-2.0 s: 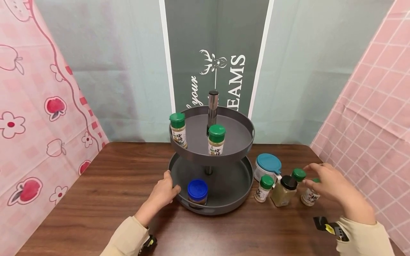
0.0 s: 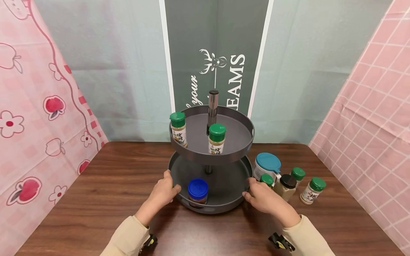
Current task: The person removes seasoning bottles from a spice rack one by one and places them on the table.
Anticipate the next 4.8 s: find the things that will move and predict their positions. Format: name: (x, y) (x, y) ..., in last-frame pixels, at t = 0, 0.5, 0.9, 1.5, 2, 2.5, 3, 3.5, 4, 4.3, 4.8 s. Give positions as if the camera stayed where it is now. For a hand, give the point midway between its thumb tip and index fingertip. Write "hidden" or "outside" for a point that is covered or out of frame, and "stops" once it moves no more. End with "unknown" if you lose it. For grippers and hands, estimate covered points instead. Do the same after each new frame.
left hand: (175, 180) (175, 179) (175, 180) (178, 181) (185, 188) (196, 192) (206, 191) (212, 193) (210, 195) stops

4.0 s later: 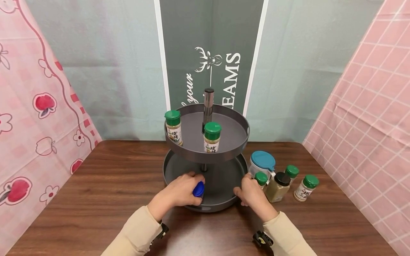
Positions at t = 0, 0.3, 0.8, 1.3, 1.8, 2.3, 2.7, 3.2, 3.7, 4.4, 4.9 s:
blue-lidded jar: (196, 191) (196, 191) (195, 189) (188, 183) (189, 183) (183, 181) (167, 181) (149, 179) (133, 181) (125, 184) (125, 184)
left hand: (206, 194) (206, 194) (204, 192) (198, 183) (199, 184) (193, 181) (176, 181) (156, 178) (140, 180) (131, 183) (132, 183)

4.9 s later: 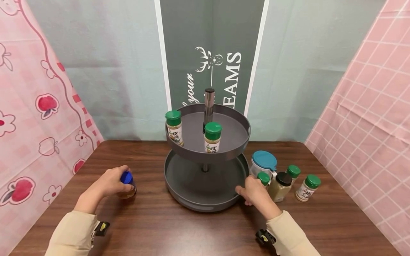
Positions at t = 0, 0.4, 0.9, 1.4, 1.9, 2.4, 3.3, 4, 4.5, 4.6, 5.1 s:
green-capped seasoning bottle: (174, 128) (174, 128) (174, 128) (174, 128) (174, 128) (174, 128) (175, 129) (175, 125) (170, 122) (167, 121) (148, 129)
left hand: (133, 183) (133, 182) (136, 172) (147, 164) (154, 144) (164, 129) (183, 121) (181, 117) (175, 113) (172, 114) (151, 121)

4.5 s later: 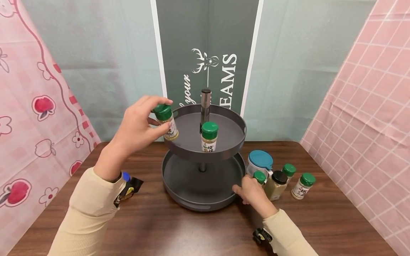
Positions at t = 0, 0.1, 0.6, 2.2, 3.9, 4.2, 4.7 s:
green-capped seasoning bottle: (167, 122) (164, 122) (146, 129) (144, 174) (147, 179) stops
left hand: (172, 114) (169, 114) (149, 122) (147, 171) (153, 175) (152, 170) (153, 166)

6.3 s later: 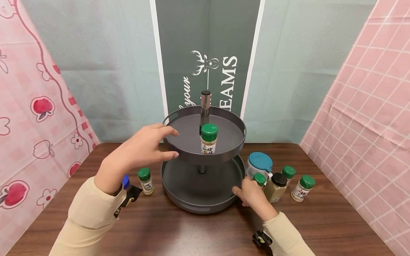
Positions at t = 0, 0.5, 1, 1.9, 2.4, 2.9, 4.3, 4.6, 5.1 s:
green-capped seasoning bottle: (209, 140) (209, 140) (209, 140) (209, 140) (209, 140) (208, 137) (176, 148) (166, 152) (151, 168)
left hand: (180, 147) (193, 140) (205, 135) (223, 140) (222, 140) (221, 131) (188, 140) (177, 144) (161, 162)

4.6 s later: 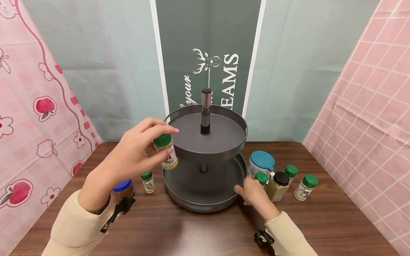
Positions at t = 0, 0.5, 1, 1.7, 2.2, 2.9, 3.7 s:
green-capped seasoning bottle: (166, 151) (152, 167) (143, 178) (138, 191) (136, 194) stops
left hand: (177, 144) (161, 162) (147, 176) (141, 189) (140, 193) stops

